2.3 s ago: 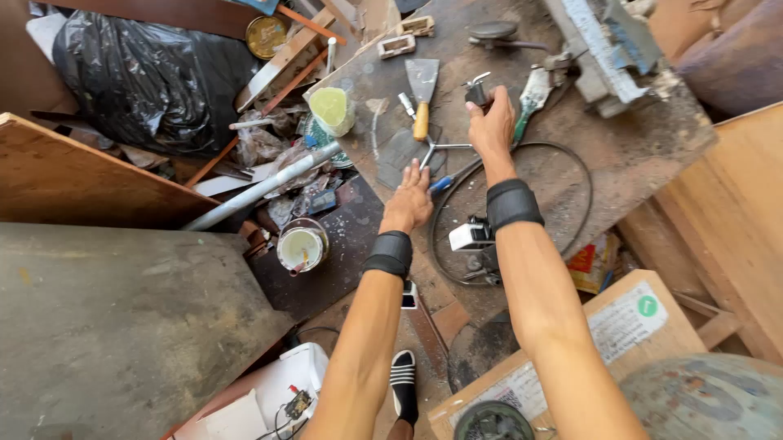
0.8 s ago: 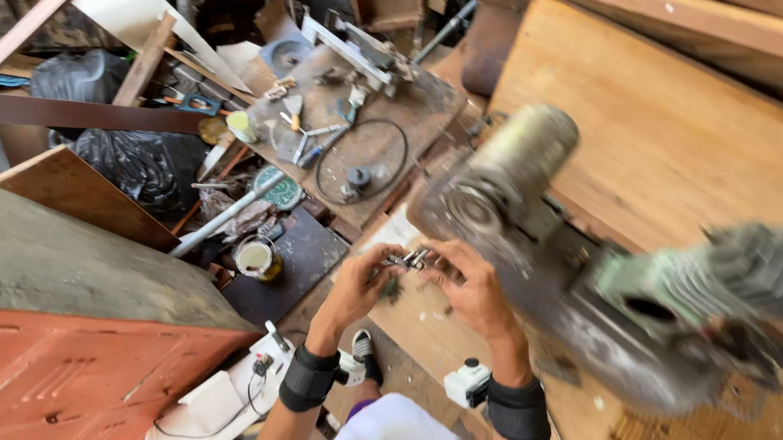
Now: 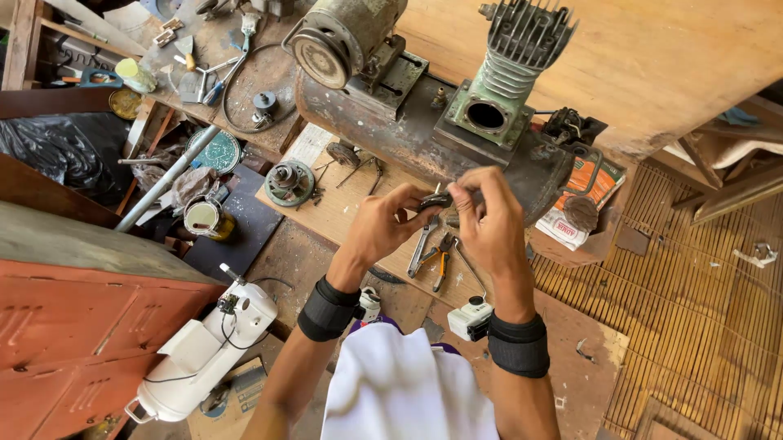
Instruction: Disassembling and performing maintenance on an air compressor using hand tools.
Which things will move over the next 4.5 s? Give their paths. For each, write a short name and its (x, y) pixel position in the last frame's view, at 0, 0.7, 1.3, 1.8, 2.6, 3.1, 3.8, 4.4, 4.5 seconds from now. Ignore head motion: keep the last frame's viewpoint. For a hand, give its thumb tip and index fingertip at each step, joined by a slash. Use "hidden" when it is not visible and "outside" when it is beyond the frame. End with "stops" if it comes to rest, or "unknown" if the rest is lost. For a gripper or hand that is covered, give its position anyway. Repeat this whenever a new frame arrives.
hex key set in black holder: (433, 200) (415, 205) (397, 174) (403, 178) stops
large L-shaped hex key: (438, 188) (620, 187) (563, 167) (607, 45) (602, 32) (620, 46) (621, 48) (588, 58) (587, 58)
left hand: (431, 212)/(426, 195) (414, 208)/(413, 199) (407, 173)/(405, 166) (429, 200)/(440, 191) (591, 43)/(593, 25) (601, 56)/(586, 47) (596, 47)/(579, 34) (584, 54)/(569, 40) (581, 58)/(574, 38)
right hand: (453, 185)/(462, 187) (618, 179)/(630, 186) (565, 177)/(571, 167) (616, 55)/(624, 42) (605, 40)/(610, 32) (648, 16)/(642, 43) (684, 25)/(722, 24) outside outside

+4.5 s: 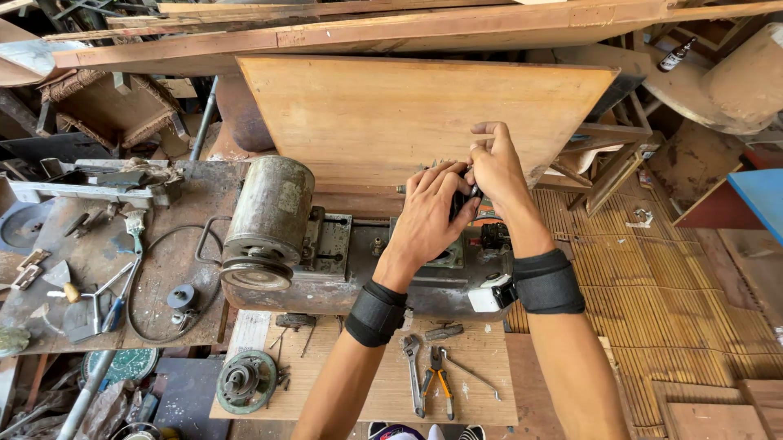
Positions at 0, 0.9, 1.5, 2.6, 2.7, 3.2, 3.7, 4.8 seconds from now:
large L-shaped hex key: (473, 186) (496, 159) (500, 169) (500, 191) (501, 189) (500, 176) (418, 336) (370, 338)
left hand: (476, 200)/(463, 189) (478, 216)/(479, 183) (498, 214)/(486, 185) (495, 200)/(485, 189) (495, 201)/(486, 189) (491, 193)/(480, 184) (401, 361)/(395, 354) (378, 362)/(375, 350)
right hand: (475, 144)/(474, 130) (489, 165)/(504, 141) (494, 172)/(507, 159) (507, 188)/(504, 183) (509, 186)/(507, 183) (511, 177)/(511, 177) (503, 287)/(498, 281) (426, 398)/(444, 372)

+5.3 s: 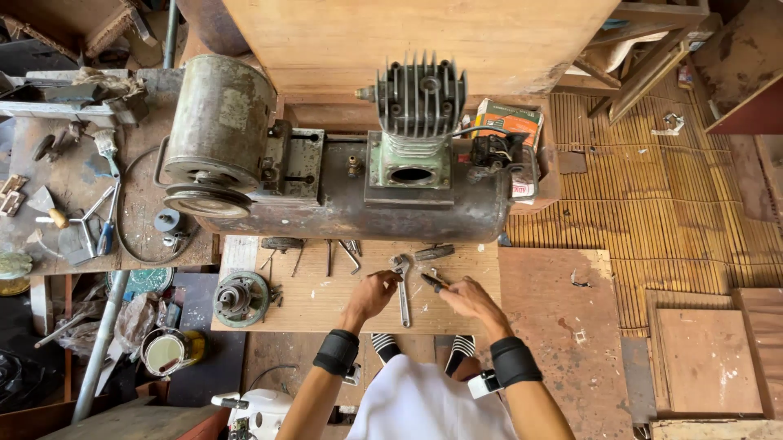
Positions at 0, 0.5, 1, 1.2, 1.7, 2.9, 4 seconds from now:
orange and grey handled pliers: (437, 282) (474, 233) (473, 196) (462, 192) (458, 192) (466, 186) (468, 190)
left hand: (394, 281)/(399, 277) (470, 237)/(463, 245) (462, 199)/(456, 198) (451, 194)/(448, 191) (450, 197)/(442, 189) (462, 183)/(470, 172) (469, 187)/(472, 177)
right hand: (441, 293)/(459, 308) (490, 247)/(480, 244) (488, 240)/(484, 195) (482, 232)/(476, 189) (470, 232)/(471, 187) (521, 219)/(522, 209) (505, 201)/(502, 210)

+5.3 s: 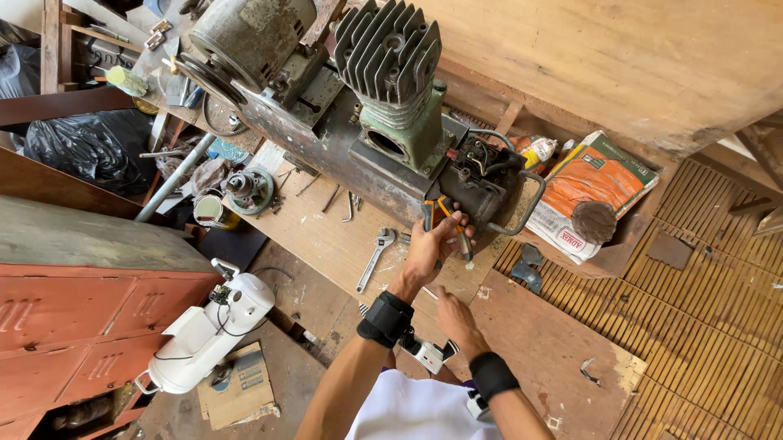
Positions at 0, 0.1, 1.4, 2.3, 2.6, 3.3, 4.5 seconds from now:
orange and grey handled pliers: (443, 218) (441, 213) (423, 213) (431, 211) (442, 208) (449, 208) (451, 211)
long silver ring wrench: (432, 295) (449, 290) (441, 250) (432, 201) (400, 200) (385, 206) (399, 200)
left hand: (456, 213)/(460, 207) (454, 213)/(459, 204) (439, 220)/(447, 216) (449, 221)/(456, 214) (453, 233)/(454, 216) (459, 217)/(464, 210) (463, 218)/(466, 214)
right hand: (440, 306)/(439, 292) (465, 309)/(466, 294) (430, 250)/(423, 239) (441, 235)/(432, 229) (419, 222)/(412, 200) (393, 195)/(386, 196) (396, 188)/(389, 198)

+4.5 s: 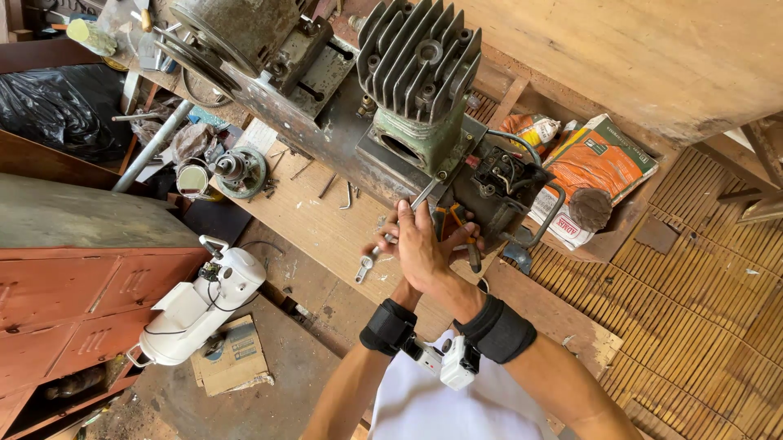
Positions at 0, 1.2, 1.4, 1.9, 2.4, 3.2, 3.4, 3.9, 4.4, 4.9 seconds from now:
long silver ring wrench: (405, 216) (477, 210) (475, 212) (467, 237) (414, 239) (394, 216) (391, 212) (384, 203) (427, 234) (473, 222)
left hand: (467, 227)/(470, 220) (459, 232)/(463, 222) (458, 232)/(462, 221) (460, 231)/(463, 226) (438, 257)/(441, 228) (451, 247)/(458, 237) (453, 243)/(457, 231) (456, 243)/(460, 227) (454, 253)/(446, 226) (459, 232)/(463, 222)
right hand: (401, 202)/(394, 212) (505, 230)/(496, 233) (503, 229)/(497, 235) (473, 264)/(459, 248) (407, 255)/(406, 245) (393, 213)/(390, 214) (392, 207)/(391, 215) (389, 196)/(380, 210) (429, 229)/(422, 232) (490, 228)/(476, 236)

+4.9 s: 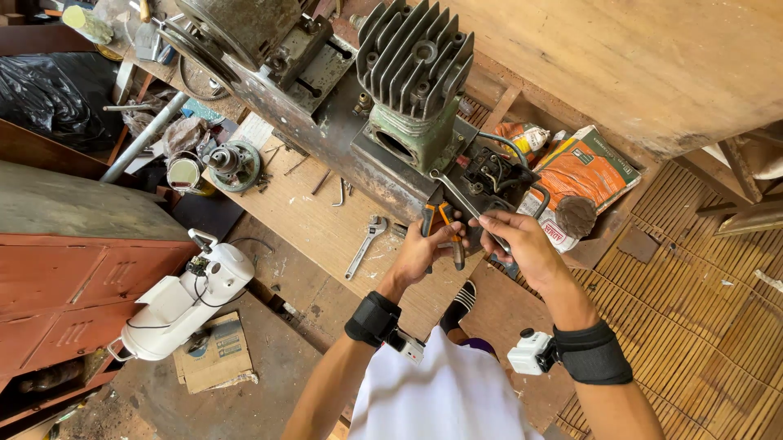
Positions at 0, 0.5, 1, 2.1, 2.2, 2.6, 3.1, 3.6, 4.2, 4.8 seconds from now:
long silver ring wrench: (470, 214) (475, 210) (439, 243) (395, 208) (394, 206) (432, 228) (475, 220) (462, 243) (425, 239) (443, 243)
left hand: (455, 225)/(460, 216) (454, 225)/(458, 216) (448, 223)/(456, 217) (447, 241)/(452, 227) (446, 242)/(451, 229) (446, 231)/(448, 223) (457, 226)/(463, 219) (454, 225)/(459, 216) (442, 227)/(448, 232) (443, 225)/(456, 221)
right hand: (486, 221)/(472, 228) (492, 218)/(482, 226) (435, 260)/(431, 251) (400, 201)/(396, 208) (398, 200)/(395, 206) (433, 218)/(428, 228) (476, 220)/(465, 225) (467, 251)/(459, 250) (423, 234)/(418, 243) (446, 234)/(436, 236)

